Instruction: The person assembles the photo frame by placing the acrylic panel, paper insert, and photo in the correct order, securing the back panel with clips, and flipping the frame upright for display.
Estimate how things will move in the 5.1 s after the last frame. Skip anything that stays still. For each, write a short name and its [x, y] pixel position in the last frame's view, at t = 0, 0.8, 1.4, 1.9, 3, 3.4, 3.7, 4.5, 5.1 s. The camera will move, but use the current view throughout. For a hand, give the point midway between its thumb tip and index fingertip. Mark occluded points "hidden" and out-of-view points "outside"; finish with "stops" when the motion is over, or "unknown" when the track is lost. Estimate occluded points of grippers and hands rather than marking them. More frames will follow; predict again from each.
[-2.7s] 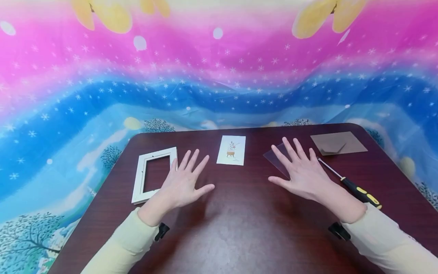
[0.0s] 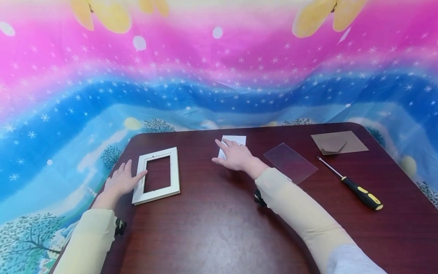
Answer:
white rectangular photo frame: [157, 174] [157, 174] [158, 174] [157, 174] [170, 168] [177, 164] [187, 162] [222, 170] [243, 171]
left hand: [139, 166] [140, 175] [141, 178] [141, 179] [152, 172] [162, 166] [168, 163] [201, 164] [221, 163]
right hand: [216, 150] [202, 160] [199, 159] [196, 157] [187, 162] [195, 160] [207, 157] [241, 158] [265, 158]

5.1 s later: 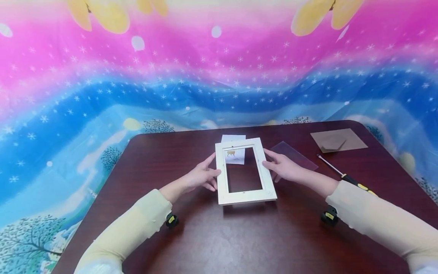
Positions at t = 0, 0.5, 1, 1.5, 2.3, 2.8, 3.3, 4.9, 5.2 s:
white rectangular photo frame: [244, 170] [248, 181] [251, 186] stops
left hand: [221, 163] [227, 170] [231, 176] stops
right hand: [265, 156] [269, 171] [271, 176] [272, 179] [272, 177] [277, 166] [294, 147] [291, 152] [289, 153]

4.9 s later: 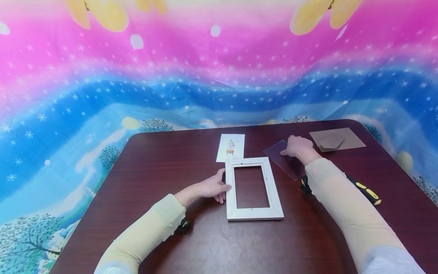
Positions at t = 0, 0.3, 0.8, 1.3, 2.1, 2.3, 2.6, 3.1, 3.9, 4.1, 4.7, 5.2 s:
clear acrylic panel: [289, 159] [290, 159] [290, 158] [291, 159] [299, 149] [300, 150] [293, 153] [274, 165] [252, 182] [250, 184] stops
right hand: [290, 151] [288, 152] [290, 152] [296, 151] [311, 137] [310, 139] [304, 143] [286, 154] [269, 171] [266, 173] [263, 175] [264, 178]

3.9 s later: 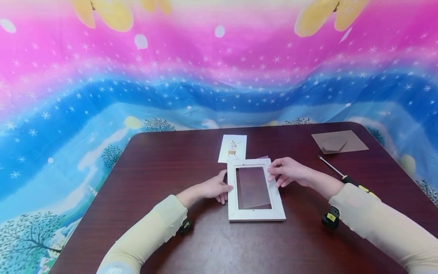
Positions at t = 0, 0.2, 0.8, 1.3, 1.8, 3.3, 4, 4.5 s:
right hand: [271, 172] [269, 174] [265, 177] [266, 179] [266, 177] [267, 179] [269, 171] [271, 158]

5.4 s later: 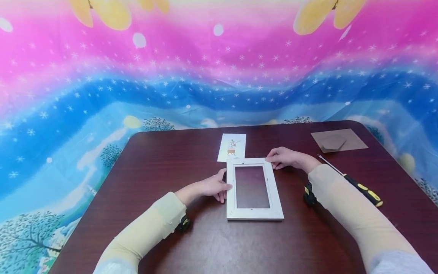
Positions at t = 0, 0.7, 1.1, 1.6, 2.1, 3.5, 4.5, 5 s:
deer picture on white paper: [232, 148] [232, 148] [232, 148] [232, 148] [228, 148] [219, 148] [216, 149] [216, 151]
left hand: [232, 178] [225, 158] [216, 139] [221, 140] [219, 146] [212, 146] [207, 149] [211, 149]

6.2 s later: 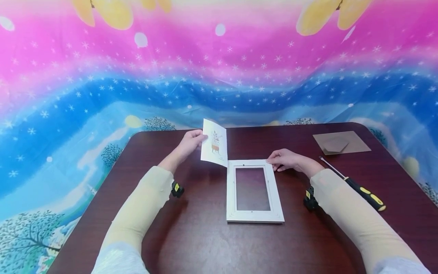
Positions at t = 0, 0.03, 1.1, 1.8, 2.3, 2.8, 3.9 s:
deer picture on white paper: [215, 143] [216, 143] [233, 159] [241, 174] [245, 184] [244, 186] [248, 189]
left hand: [210, 137] [210, 138] [230, 152] [243, 170] [250, 180] [252, 181] [261, 186]

